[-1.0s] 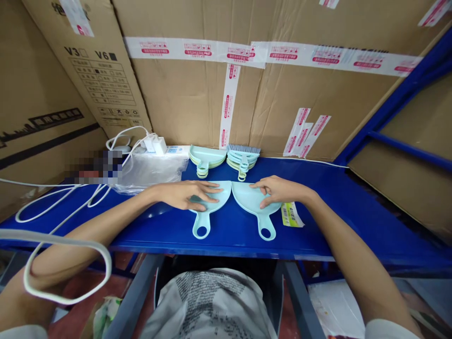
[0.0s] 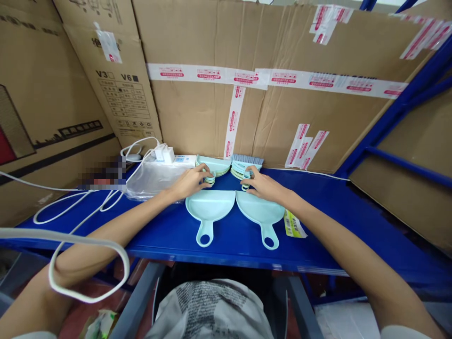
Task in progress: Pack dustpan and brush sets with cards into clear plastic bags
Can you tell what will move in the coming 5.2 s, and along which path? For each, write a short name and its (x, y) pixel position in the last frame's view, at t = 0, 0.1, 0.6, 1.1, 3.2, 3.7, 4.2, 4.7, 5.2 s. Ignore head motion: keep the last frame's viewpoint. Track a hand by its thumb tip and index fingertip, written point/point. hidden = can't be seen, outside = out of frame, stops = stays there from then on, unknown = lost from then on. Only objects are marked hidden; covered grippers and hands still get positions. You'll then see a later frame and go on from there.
left hand: (210, 186)/(213, 180) (212, 185)/(214, 180) (204, 167)/(205, 166) (198, 166)/(200, 166) unknown
right hand: (249, 191)/(242, 185) (248, 190)/(242, 186) (253, 302)/(235, 295) (287, 263)/(272, 262) (277, 256)/(266, 259) unknown

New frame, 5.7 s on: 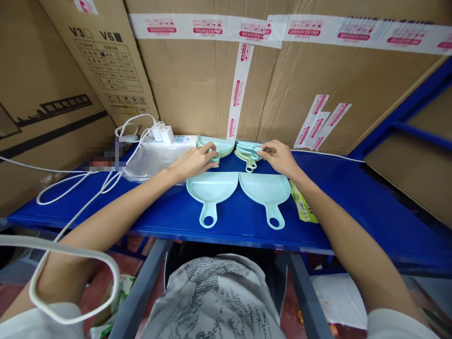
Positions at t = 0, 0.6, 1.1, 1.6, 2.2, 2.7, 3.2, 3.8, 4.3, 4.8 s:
light blue dustpan: (211, 190) (211, 190) (211, 190) (211, 190) (211, 190) (211, 190) (211, 190) (211, 190) (211, 185) (234, 151)
light blue hand brush: hidden (215, 172) (208, 194) (208, 194) (208, 194) (208, 194) (208, 194) (208, 194) (211, 186) (239, 149)
light blue hand brush: (251, 149) (219, 167) (216, 181) (242, 187) (264, 193) stops
left hand: (217, 164)/(217, 158) (191, 131)/(189, 135) (197, 146)/(196, 147) (194, 167)/(189, 157) (189, 143)/(189, 145) (192, 145)/(192, 147) (198, 144)/(199, 147) (207, 153)/(207, 154) (210, 150)/(210, 153) (213, 134)/(220, 151)
right hand: (257, 152)/(257, 152) (233, 196)/(230, 199) (234, 189)/(232, 194) unknown

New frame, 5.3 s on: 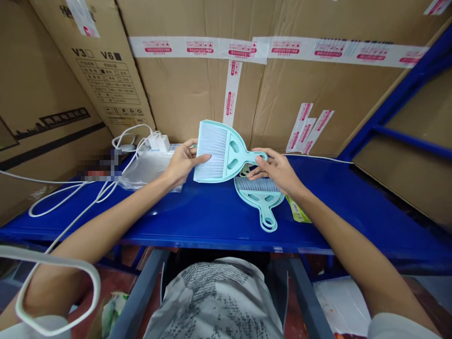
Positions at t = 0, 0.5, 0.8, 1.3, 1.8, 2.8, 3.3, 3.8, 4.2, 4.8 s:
light blue dustpan: (222, 153) (223, 153) (224, 154) (224, 153) (224, 153) (194, 205) (207, 196) stops
light blue hand brush: (227, 154) (228, 154) (229, 155) (229, 154) (229, 154) (196, 209) (207, 196) stops
yellow-green printed card: (297, 212) (297, 212) (297, 212) (297, 212) (297, 212) (297, 212) (297, 212) (297, 212) (297, 212) (297, 202)
left hand: (214, 157)/(207, 144) (214, 159)/(207, 144) (214, 159)/(209, 146) (215, 158)/(209, 145) (214, 160)/(209, 146) (202, 187)/(211, 181) (212, 184)/(218, 177) (216, 184)/(221, 180) (199, 222)/(221, 184) (205, 213)/(215, 196)
right hand: (254, 157)/(251, 149) (255, 159)/(252, 156) (256, 159)/(254, 157) (256, 158)/(256, 158) (254, 160)/(258, 161) (249, 203)/(239, 185) (266, 225)/(253, 200) (274, 217)/(253, 207) (275, 235)/(255, 204) (288, 191)/(288, 182)

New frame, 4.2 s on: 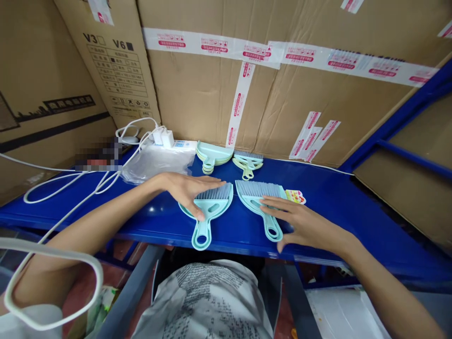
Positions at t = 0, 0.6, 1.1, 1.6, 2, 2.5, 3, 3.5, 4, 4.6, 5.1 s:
yellow-green printed card: (295, 198) (299, 210) (300, 187) (264, 187) (261, 189) stops
yellow-green printed card: hidden hidden (301, 214) (301, 214) (301, 214) (301, 214) (301, 214) (299, 211) (303, 196) (213, 181) (211, 182)
left hand: (200, 222)/(224, 185) (207, 213)/(218, 197) (204, 239)/(193, 233) (220, 184)/(204, 188) (220, 184)/(206, 185) (221, 185)/(208, 187) (221, 185)/(208, 187) (221, 185)/(207, 187) (219, 178)/(205, 183) (212, 171)/(214, 170) (203, 186)/(214, 183)
right hand: (275, 241)/(258, 209) (291, 198)/(290, 189) (300, 178)/(300, 173) (272, 185)/(266, 180) (266, 190)/(264, 186) (272, 236)/(275, 227) (272, 245)/(278, 242) (290, 199)/(286, 189) (306, 182)/(307, 181) (227, 178)/(227, 177) (224, 190)/(226, 186)

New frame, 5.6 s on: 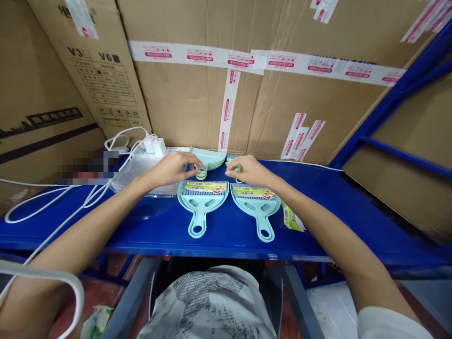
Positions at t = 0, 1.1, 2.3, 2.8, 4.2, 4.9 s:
left hand: (201, 174)/(202, 172) (205, 176)/(206, 170) (205, 169)/(203, 161) (199, 179)/(199, 179) (197, 173)/(198, 175) (197, 166)/(197, 168)
right hand: (227, 174)/(228, 177) (234, 182)/(232, 174) (233, 178)/(232, 166) (218, 202)/(210, 180) (196, 239)/(200, 219) (196, 246)/(203, 248)

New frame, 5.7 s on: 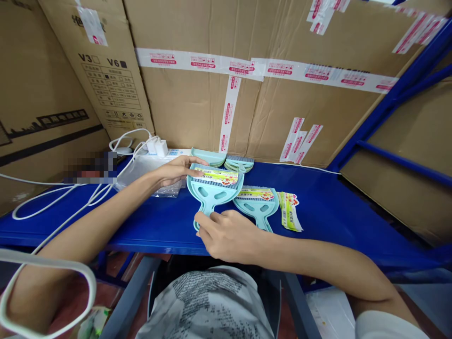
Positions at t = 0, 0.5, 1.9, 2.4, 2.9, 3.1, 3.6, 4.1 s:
light blue dustpan: (213, 186) (211, 214) (215, 195) (244, 159) (243, 161) (244, 161) (244, 158) (246, 157)
light blue hand brush: (212, 190) (205, 217) (209, 195) (240, 157) (238, 159) (239, 159) (240, 158) (242, 155)
yellow-green printed card: (215, 175) (225, 199) (228, 194) (257, 162) (255, 163) (255, 163) (255, 161) (258, 160)
clear plastic bag: (148, 170) (148, 170) (148, 170) (148, 170) (158, 177) (162, 176) (179, 198) (202, 216)
left hand: (205, 177)/(209, 168) (213, 191)/(221, 169) (213, 181)/(218, 179) (185, 164)/(172, 163) (166, 172)/(161, 165) (155, 169)/(156, 154) (188, 163)/(189, 157) (204, 181)/(197, 178)
right hand: (198, 236)/(206, 235) (225, 197)/(213, 183) (226, 206)/(223, 169) (252, 170)/(260, 140) (250, 172)/(257, 142) (250, 172)/(257, 142) (253, 171)/(259, 141) (255, 168)/(262, 138)

